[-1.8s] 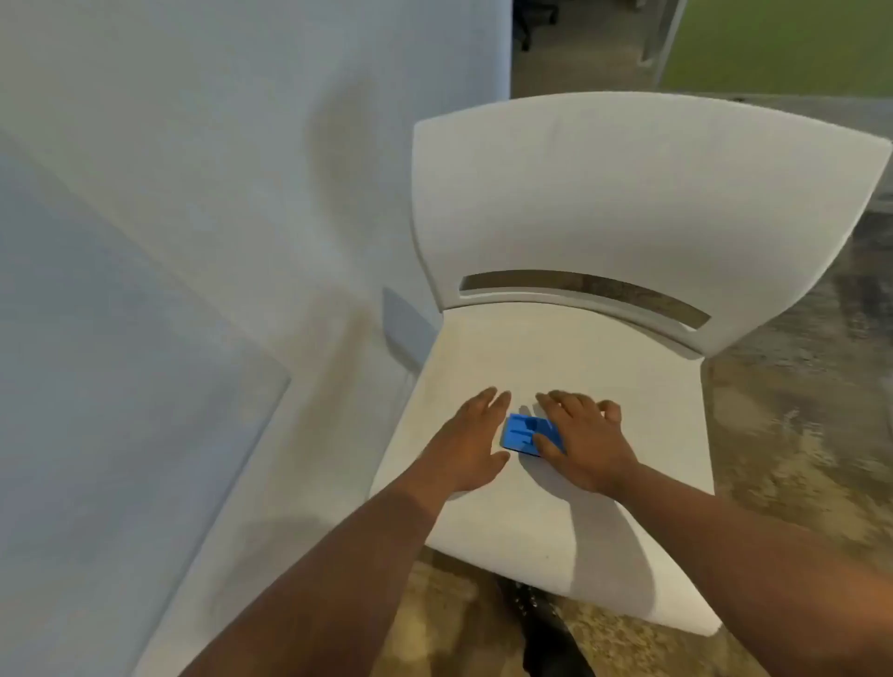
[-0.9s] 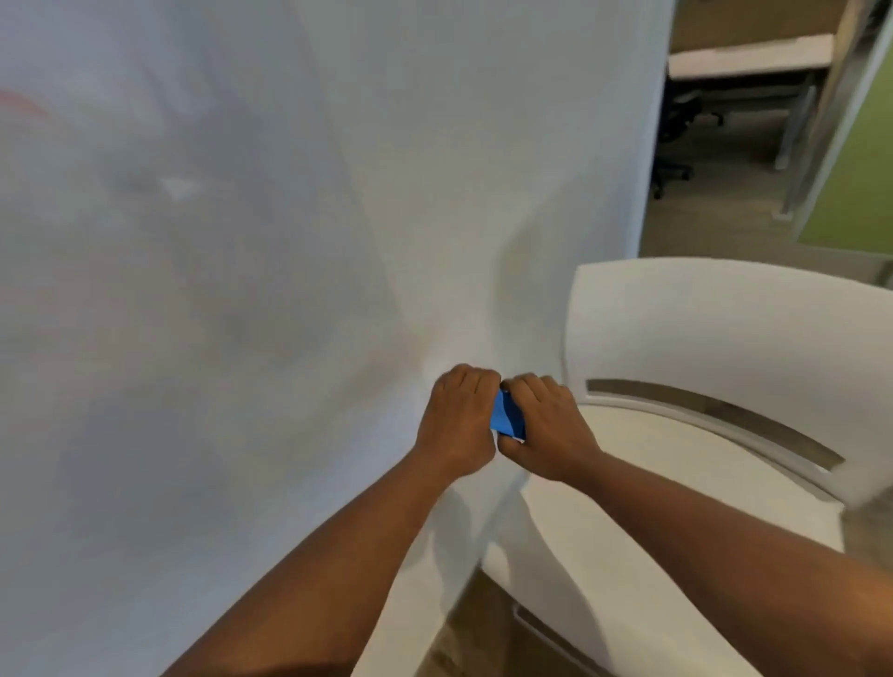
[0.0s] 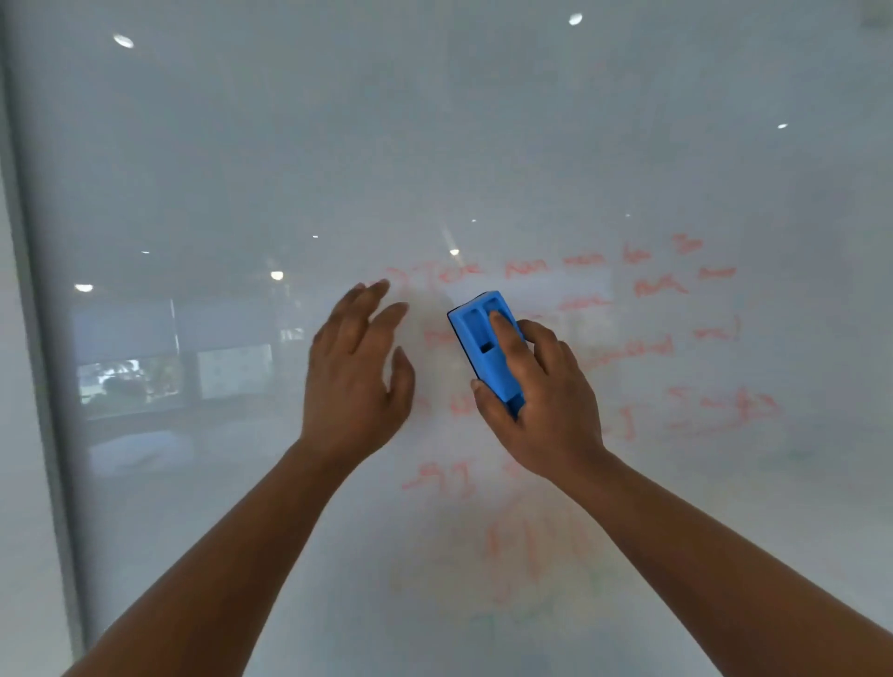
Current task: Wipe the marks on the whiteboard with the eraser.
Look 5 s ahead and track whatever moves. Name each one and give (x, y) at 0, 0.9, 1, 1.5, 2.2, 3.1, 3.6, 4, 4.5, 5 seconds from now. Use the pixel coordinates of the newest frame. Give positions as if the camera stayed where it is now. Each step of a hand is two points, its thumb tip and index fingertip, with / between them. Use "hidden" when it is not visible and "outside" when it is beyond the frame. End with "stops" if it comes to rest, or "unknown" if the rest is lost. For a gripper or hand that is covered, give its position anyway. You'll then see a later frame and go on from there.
blue whiteboard eraser: (495, 352) (409, 269) (356, 323) (364, 344) (313, 327) (245, 315) (331, 353) (356, 401) (445, 389) (390, 452)
left hand: (391, 355)/(394, 309) (290, 340)/(293, 294) (282, 337)/(278, 290) (259, 362)/(256, 292) (238, 356)/(210, 302) (217, 365)/(197, 315) (237, 365)/(215, 317) (254, 379)/(252, 326) (327, 438)/(314, 372) (321, 433)/(312, 373)
right hand: (481, 382)/(501, 314) (385, 306)/(385, 262) (352, 351)/(338, 315) (370, 350)/(363, 315) (308, 348)/(304, 307) (263, 343)/(253, 311) (337, 375)/(325, 344) (363, 412)/(358, 391) (430, 407)/(439, 382) (392, 473)/(399, 441)

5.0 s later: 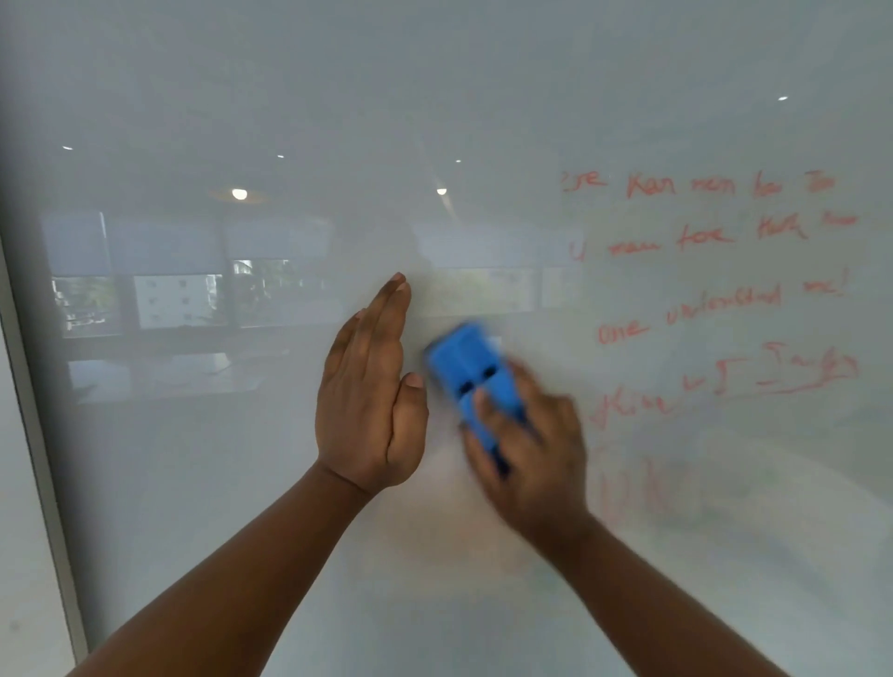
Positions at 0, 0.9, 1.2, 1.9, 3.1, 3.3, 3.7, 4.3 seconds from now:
blue whiteboard eraser: (483, 394) (489, 533) (468, 538) (600, 510) (706, 491) (805, 489) (793, 472) (570, 489)
left hand: (406, 366)/(394, 289) (436, 479)/(431, 401) (435, 500)/(424, 423) (476, 541)/(465, 461) (596, 531)/(570, 447) (608, 524)/(572, 442) (614, 527)/(581, 443) (587, 488)/(539, 404)
right hand: (475, 419)/(491, 382) (489, 542)/(501, 512) (452, 566)/(467, 532) (547, 532)/(574, 507) (691, 522)/(722, 499) (765, 497)/(802, 476) (731, 477)/(773, 461) (567, 509)/(582, 477)

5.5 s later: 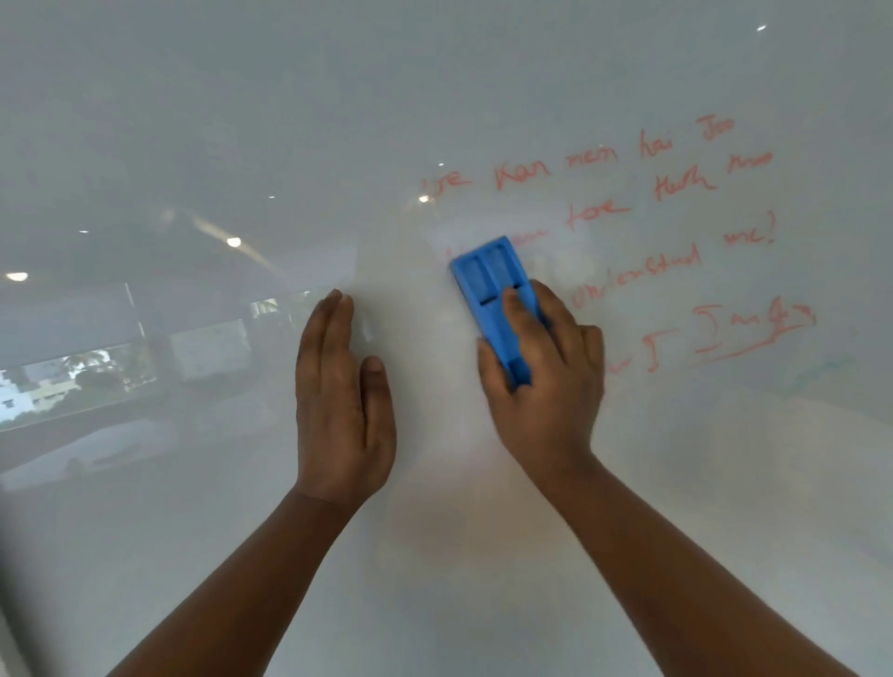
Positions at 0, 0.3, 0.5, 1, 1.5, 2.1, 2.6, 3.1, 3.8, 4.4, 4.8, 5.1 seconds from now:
blue whiteboard eraser: (501, 310) (501, 262) (431, 262) (433, 223) (526, 143) (551, 166) (741, 95) (689, 154) (713, 154) (545, 268) (523, 286) (588, 248)
left hand: (359, 362)/(340, 307) (331, 307)/(323, 246) (330, 266)/(334, 213) (333, 266)/(324, 194) (335, 268)/(318, 195) (445, 214)/(447, 139) (456, 206)/(452, 136) (454, 212)/(455, 149) (456, 210)/(465, 168) (448, 237)/(458, 194) (441, 272)/(446, 220) (434, 282)/(449, 214)
right hand: (472, 346)/(492, 306) (488, 293)/(511, 255) (424, 303)/(438, 263) (463, 235)/(463, 190) (520, 179)/(527, 121) (551, 196)/(553, 152) (726, 121)/(751, 80) (679, 182)/(695, 145) (667, 202)/(692, 156) (548, 291)/(547, 262) (526, 311)/(522, 282) (570, 272)/(579, 240)

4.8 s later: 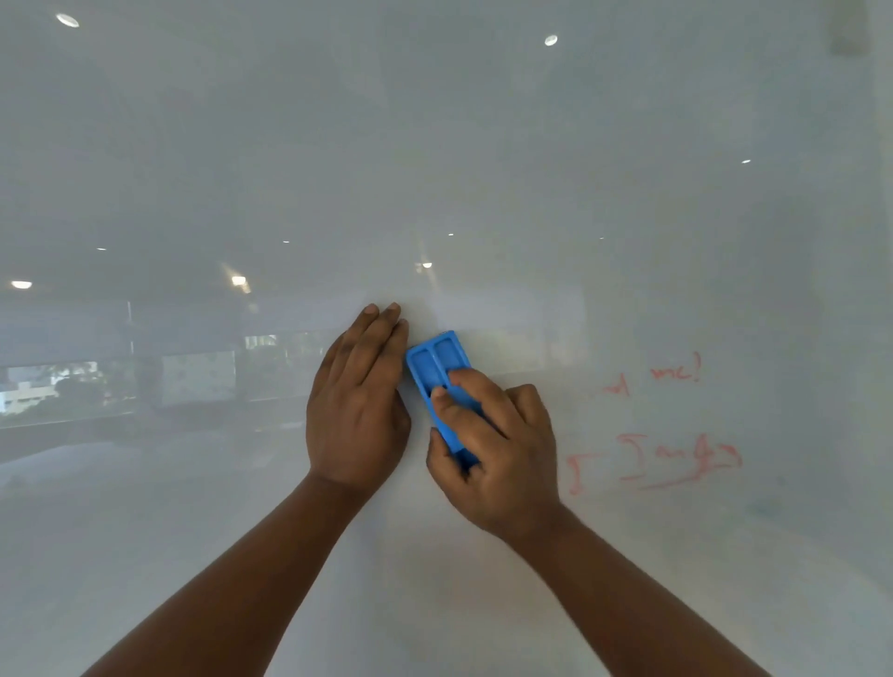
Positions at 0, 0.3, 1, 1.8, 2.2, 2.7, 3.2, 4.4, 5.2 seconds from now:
blue whiteboard eraser: (451, 396) (517, 368) (715, 340) (656, 347) (635, 348) (618, 390) (557, 440) (676, 432) (714, 443)
left hand: (376, 371)/(389, 323) (369, 379)/(392, 319) (394, 381)/(430, 343) (415, 374)/(444, 333) (412, 374)/(444, 332) (396, 404)/(436, 337) (395, 417)/(428, 350) (497, 434)/(533, 377) (593, 447)/(648, 381)
right hand: (450, 420)/(449, 392) (499, 388)/(510, 359) (670, 363)/(687, 336) (667, 363)/(684, 330) (648, 371)/(658, 342) (593, 409)/(606, 386) (519, 469)/(530, 454) (641, 464)/(661, 449) (735, 463)/(748, 438)

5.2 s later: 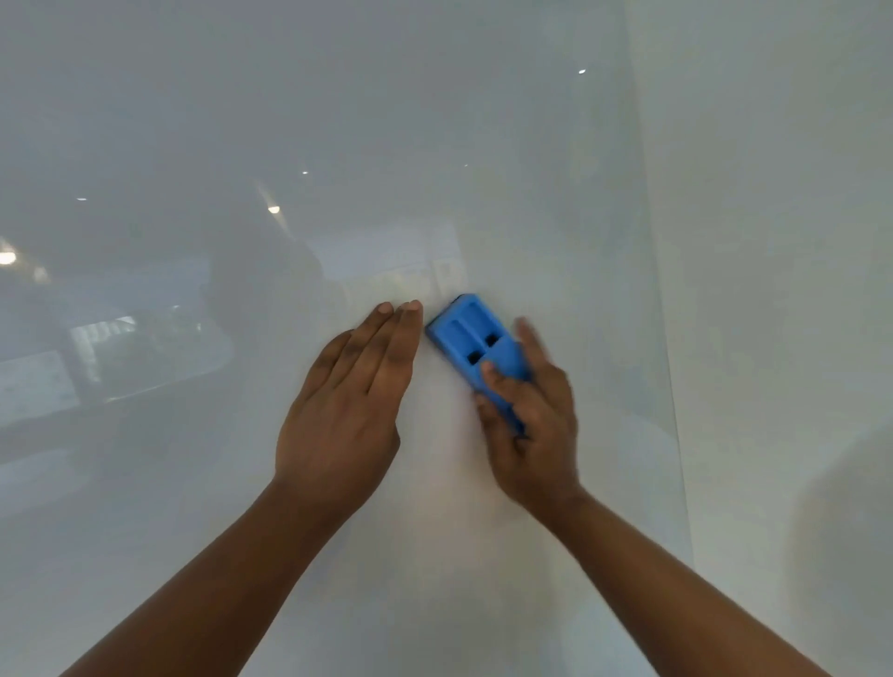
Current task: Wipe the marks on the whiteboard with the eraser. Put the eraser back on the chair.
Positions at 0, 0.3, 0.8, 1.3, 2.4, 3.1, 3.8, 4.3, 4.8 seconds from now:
blue whiteboard eraser: (486, 360) (510, 384) (543, 395) (508, 434) (416, 201) outside (127, 427) (92, 363) (423, 433)
left hand: (348, 396)/(393, 306) (354, 397)/(395, 307) (353, 385)/(389, 316) (344, 388)/(382, 322) (139, 422)/(146, 335) outside outside (74, 413)/(28, 280) (418, 481)/(429, 390)
right hand: (507, 377)/(513, 349) (515, 415)/(516, 385) (532, 418)/(547, 390) (490, 458)/(506, 428) (344, 212)/(393, 188) outside (171, 435)/(133, 410) (111, 410)/(102, 319) (446, 485)/(469, 388)

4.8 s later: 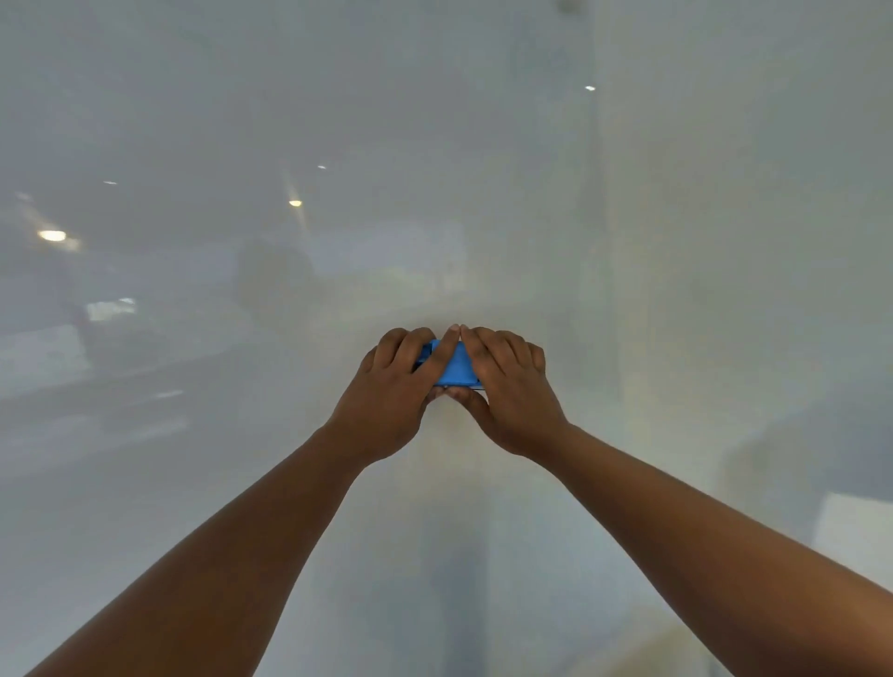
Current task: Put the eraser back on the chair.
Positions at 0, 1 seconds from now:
blue whiteboard eraser: (452, 364) outside
left hand: (447, 393)/(457, 339) outside
right hand: (465, 392)/(480, 341) outside

